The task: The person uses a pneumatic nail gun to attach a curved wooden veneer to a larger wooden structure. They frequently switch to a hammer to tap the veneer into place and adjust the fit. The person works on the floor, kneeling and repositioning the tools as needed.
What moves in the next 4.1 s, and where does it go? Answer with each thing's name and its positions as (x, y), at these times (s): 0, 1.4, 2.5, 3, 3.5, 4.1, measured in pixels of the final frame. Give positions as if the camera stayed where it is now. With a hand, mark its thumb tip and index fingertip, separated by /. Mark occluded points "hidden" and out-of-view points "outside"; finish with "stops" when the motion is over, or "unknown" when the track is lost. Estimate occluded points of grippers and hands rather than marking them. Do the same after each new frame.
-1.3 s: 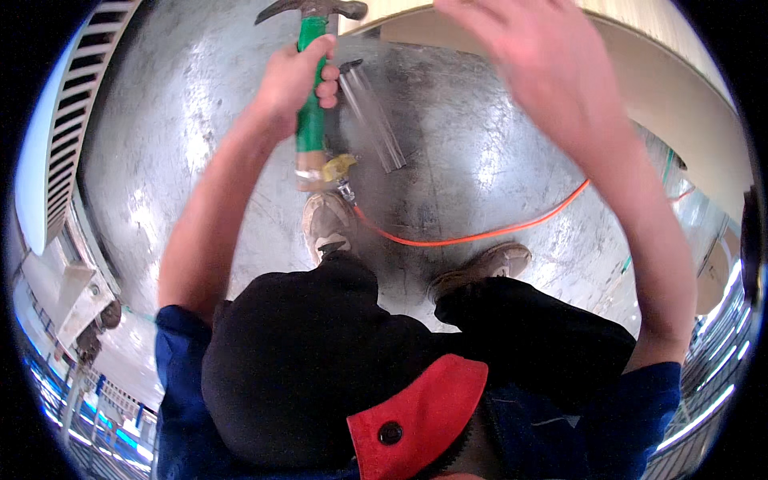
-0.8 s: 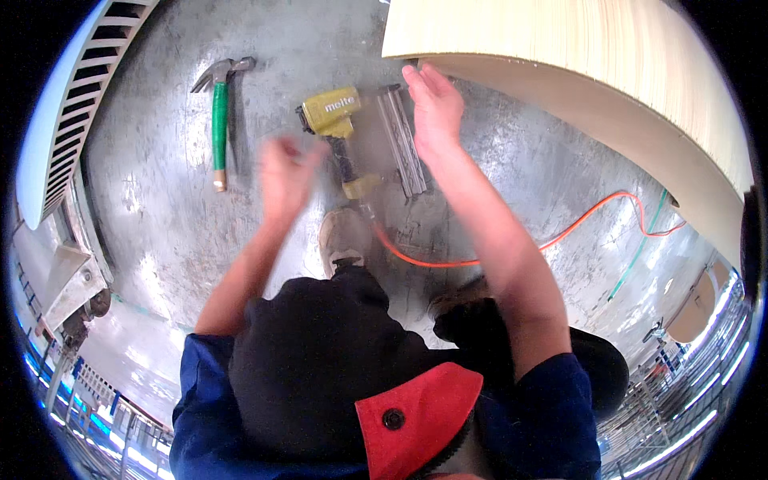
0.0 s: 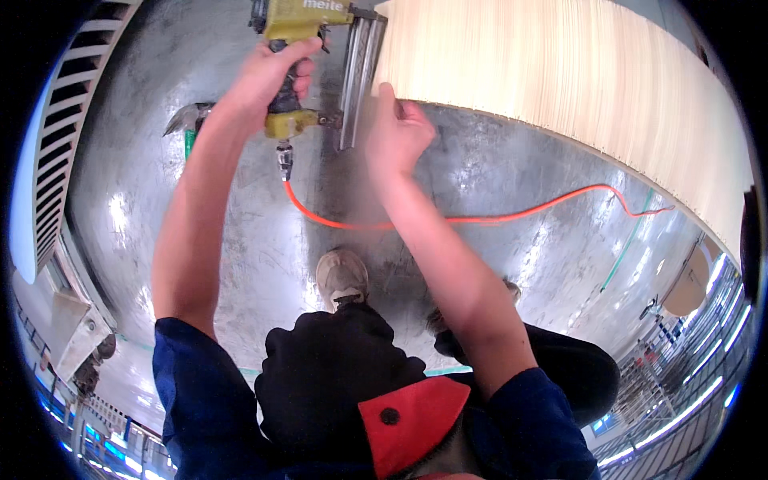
yellow pneumatic nail gun: (314, 54) (315, 59) (320, 80) (324, 113) (318, 123) (318, 110)
left hand: (318, 43)/(320, 49) (326, 41)/(334, 44) (331, 74)/(332, 79) (329, 121)/(316, 142) (329, 132)/(326, 138) (333, 119)/(322, 139)
right hand: (387, 83)/(381, 93) (386, 89)/(383, 97) (388, 88)/(386, 92) (416, 93)/(410, 101) (415, 93)/(408, 106) (415, 94)/(405, 110)

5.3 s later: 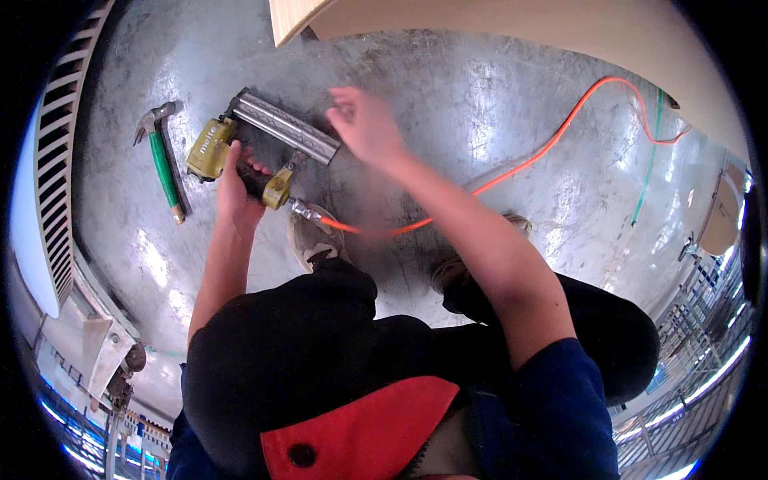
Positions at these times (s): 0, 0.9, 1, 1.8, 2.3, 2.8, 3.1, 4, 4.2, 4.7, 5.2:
claw hammer with green handle: (160, 154) (160, 154) (160, 154) (160, 154) (160, 154) (160, 154) (160, 154) (160, 154) (160, 154) (171, 144) (247, 110)
yellow pneumatic nail gun: (254, 150) (268, 149) (269, 149) (251, 143) (226, 102) (224, 99) (226, 100) (277, 134) (293, 123) (310, 122) (310, 122)
left hand: (236, 143)/(249, 150) (241, 143)/(252, 154) (241, 142)/(253, 153) (230, 139)/(236, 144) (222, 91)/(232, 94) (221, 87)/(235, 91) (223, 86)/(238, 89) (268, 126)/(279, 123) (283, 137)/(288, 146) (179, 129)/(179, 137) (256, 99)/(216, 67)
right hand: (331, 111)/(336, 92) (401, 100)/(402, 108) (404, 99)/(403, 108) (404, 98)/(405, 110) stops

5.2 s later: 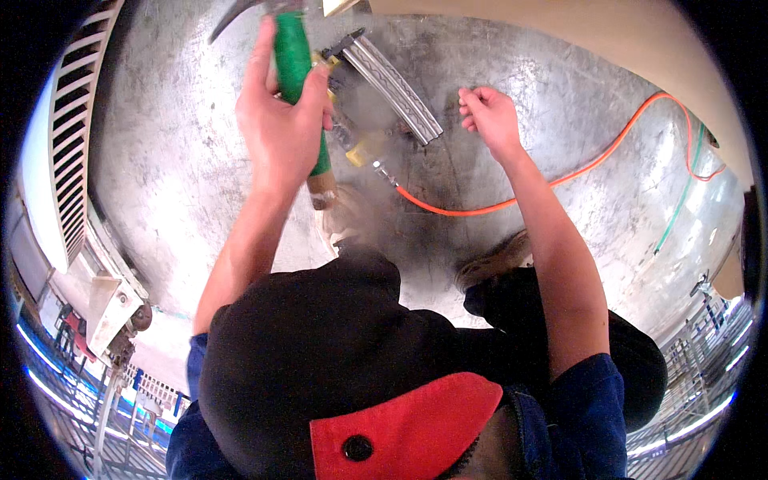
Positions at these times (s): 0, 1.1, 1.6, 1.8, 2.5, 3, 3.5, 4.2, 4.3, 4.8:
claw hammer with green handle: (295, 78) (309, 37) outside outside hidden hidden hidden hidden hidden hidden
left hand: (307, 67)/(264, 27) (323, 30)/outside (368, 19)/outside (394, 0)/outside unknown
right hand: (462, 89)/(463, 103) (458, 92)/(456, 106) (454, 94)/(454, 104) (456, 108)/(468, 111) (628, 179)/(634, 181) (627, 181)/(633, 200) stops

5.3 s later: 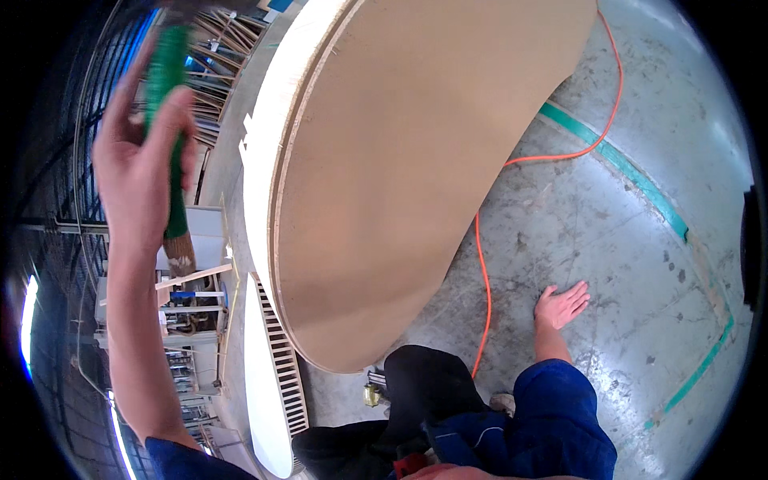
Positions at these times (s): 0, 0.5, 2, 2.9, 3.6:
claw hammer with green handle: (166, 96) (162, 83) (214, 165) (196, 159) (411, 358)
left hand: (187, 93)/(163, 48) (208, 73)/(192, 26) (232, 181)/(213, 108) (214, 178)/(202, 107) (409, 371)/(410, 357)

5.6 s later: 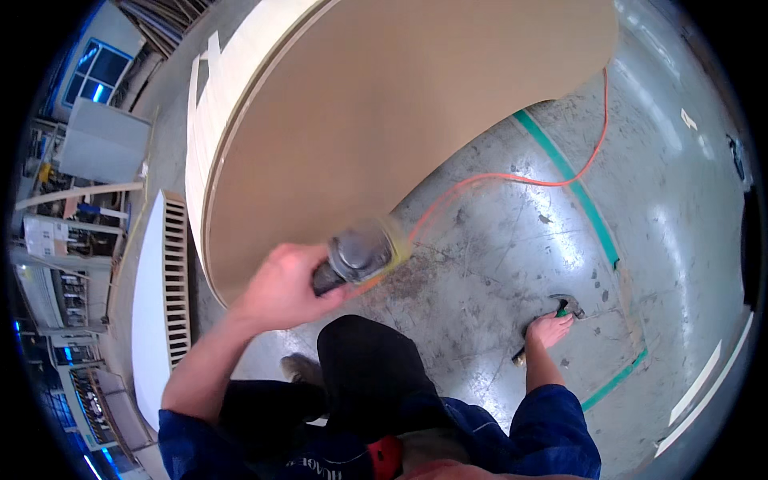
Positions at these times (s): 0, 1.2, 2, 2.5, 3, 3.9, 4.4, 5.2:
claw hammer with green handle: (554, 318) (550, 317) (540, 314) (546, 329) (550, 233) hidden outside outside
yellow pneumatic nail gun: (360, 256) outside outside (438, 244) (478, 246) stops
right hand: (558, 314)/(574, 316) (552, 315)/(567, 315) (540, 311)/(556, 311) (547, 316)/(560, 317) (550, 229)/(562, 214) (496, 326)/(539, 337) (488, 326)/(532, 332) (491, 331)/(537, 331)

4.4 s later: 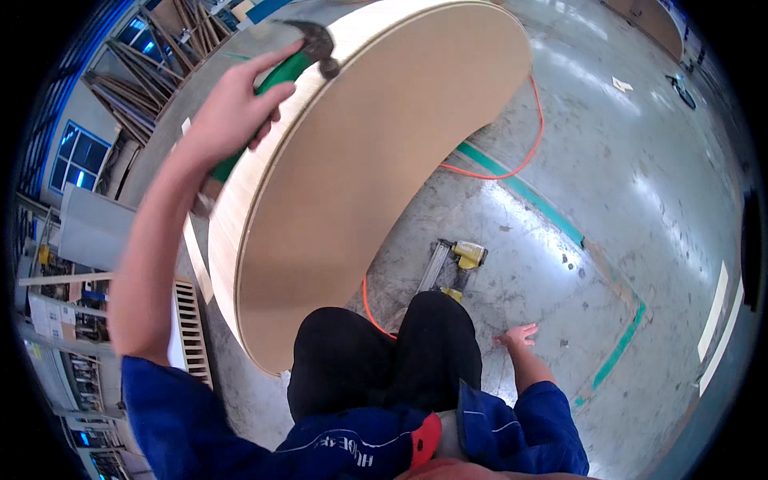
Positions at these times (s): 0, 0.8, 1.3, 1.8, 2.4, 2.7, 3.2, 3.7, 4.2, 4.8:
claw hammer with green handle: (274, 84) (249, 75) (245, 131) (221, 142) (245, 128) (274, 22) (271, 89) (292, 65) stops
yellow pneumatic nail gun: (455, 266) (455, 266) (455, 266) (457, 266) (472, 247) (488, 182) (495, 75) (358, 33) (298, 11) (309, 13)
left hand: (294, 88)/(301, 47) (292, 38)/outside (258, 113)/(250, 88) (220, 137)/(209, 112) (250, 138)/(232, 112) (279, 42)/(274, 8) (267, 108)/(271, 78) (388, 69)/(377, 78) outside/(302, 22) outside/(318, 28)
right hand: (492, 333)/(534, 327) (497, 337)/(538, 324) (471, 303)/(494, 294) (455, 290)/(471, 288) (466, 292)/(476, 290) (482, 270)/(495, 257) (481, 185)/(492, 173) (273, 115)/(320, 123) (325, 64)/(324, 101) (330, 67)/(330, 105)

